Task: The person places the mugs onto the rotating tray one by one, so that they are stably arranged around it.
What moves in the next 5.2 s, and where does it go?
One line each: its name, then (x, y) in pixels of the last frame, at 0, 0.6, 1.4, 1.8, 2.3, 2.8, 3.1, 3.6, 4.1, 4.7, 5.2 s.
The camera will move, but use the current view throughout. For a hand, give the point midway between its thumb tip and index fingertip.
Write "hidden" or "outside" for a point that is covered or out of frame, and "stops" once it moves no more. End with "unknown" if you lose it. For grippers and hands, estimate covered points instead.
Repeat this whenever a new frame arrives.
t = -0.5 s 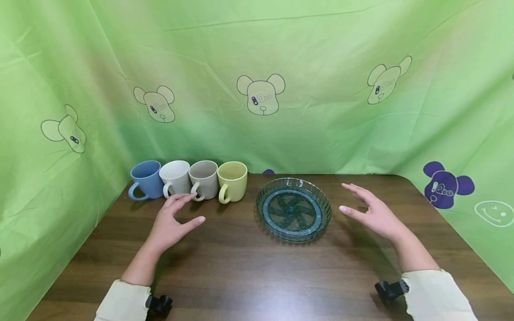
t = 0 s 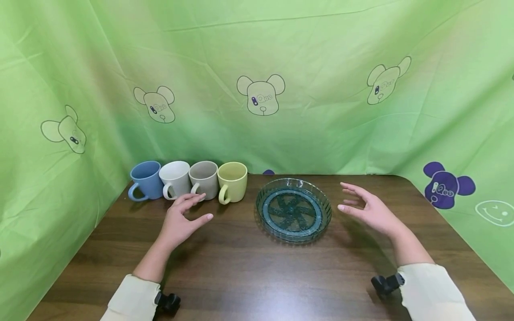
yellow mug: (233, 182) (233, 182) (233, 182) (233, 182) (233, 182) (233, 181) (233, 181) (234, 182) (236, 182) (240, 181) (243, 178)
left hand: (221, 205) (229, 201) (237, 196) (240, 194) (239, 193) (239, 193) (238, 194) (235, 194) (237, 194) (239, 192) (240, 190)
right hand: (354, 195) (347, 199) (347, 203) (345, 207) stops

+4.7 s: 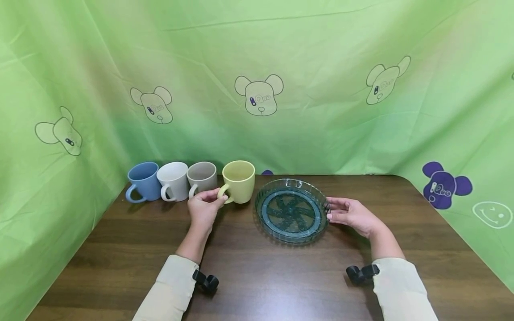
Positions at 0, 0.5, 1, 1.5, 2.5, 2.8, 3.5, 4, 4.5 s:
yellow mug: (239, 182) (242, 179) (250, 181) (260, 178) (277, 179) (278, 177) (281, 179) stops
left hand: (238, 193) (239, 191) (246, 192) (254, 189) (268, 185) (269, 183) stops

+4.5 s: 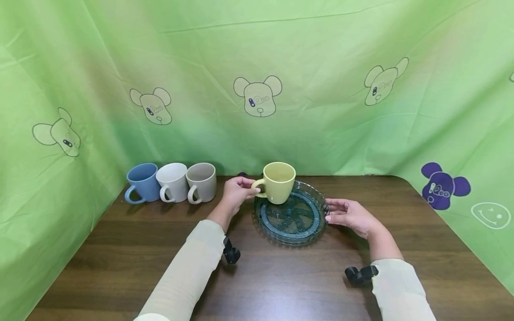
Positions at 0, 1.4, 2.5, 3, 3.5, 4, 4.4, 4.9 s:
yellow mug: (279, 183) (290, 181) stops
left hand: (272, 187) (266, 191) (259, 193) (249, 193) (234, 193) (218, 193) (208, 191) (203, 191)
right hand: (340, 210) (334, 197) (338, 205) (339, 208) (340, 210) (339, 211) (340, 212) (342, 207)

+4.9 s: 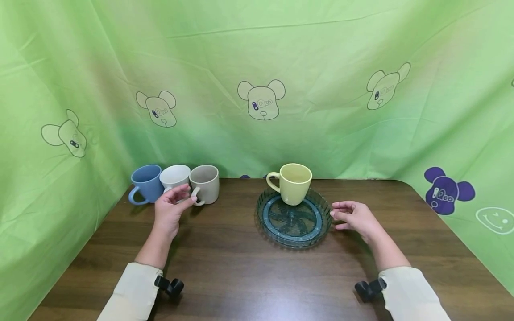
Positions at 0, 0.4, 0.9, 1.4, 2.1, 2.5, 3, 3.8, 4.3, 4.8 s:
gray mug: (205, 185) (205, 185) (205, 185) (205, 185) (205, 185) (210, 187) (213, 185) (226, 187) (233, 188) (239, 187)
left hand: (206, 192) (205, 192) (208, 196) (213, 196) (209, 196) (212, 197) (215, 198) (224, 200) (229, 200) (234, 198)

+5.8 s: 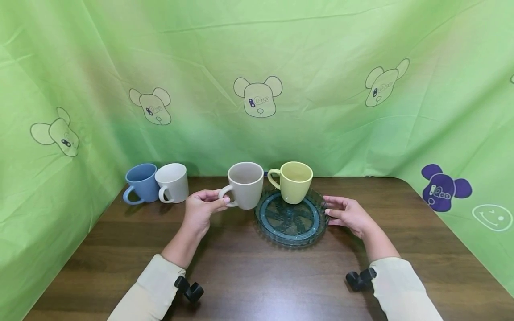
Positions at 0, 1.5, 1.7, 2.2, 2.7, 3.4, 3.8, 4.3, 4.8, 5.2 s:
gray mug: (245, 185) (268, 192) (268, 194) (271, 192) (272, 190) stops
left hand: (239, 196) (268, 203) (268, 204) (270, 205) (269, 202) (267, 200) (262, 202) (256, 203) (249, 205) (243, 208)

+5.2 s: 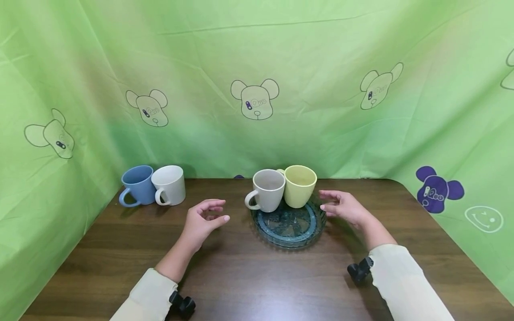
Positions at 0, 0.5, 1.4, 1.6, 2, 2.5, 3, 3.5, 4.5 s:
left hand: (240, 210) (233, 209) (219, 206) (215, 205) (210, 205) (201, 204) (188, 202) (178, 200) (174, 198)
right hand: (333, 201) (331, 204) (333, 208) (333, 209) (333, 209) (333, 211) (334, 212) (334, 214) (335, 218)

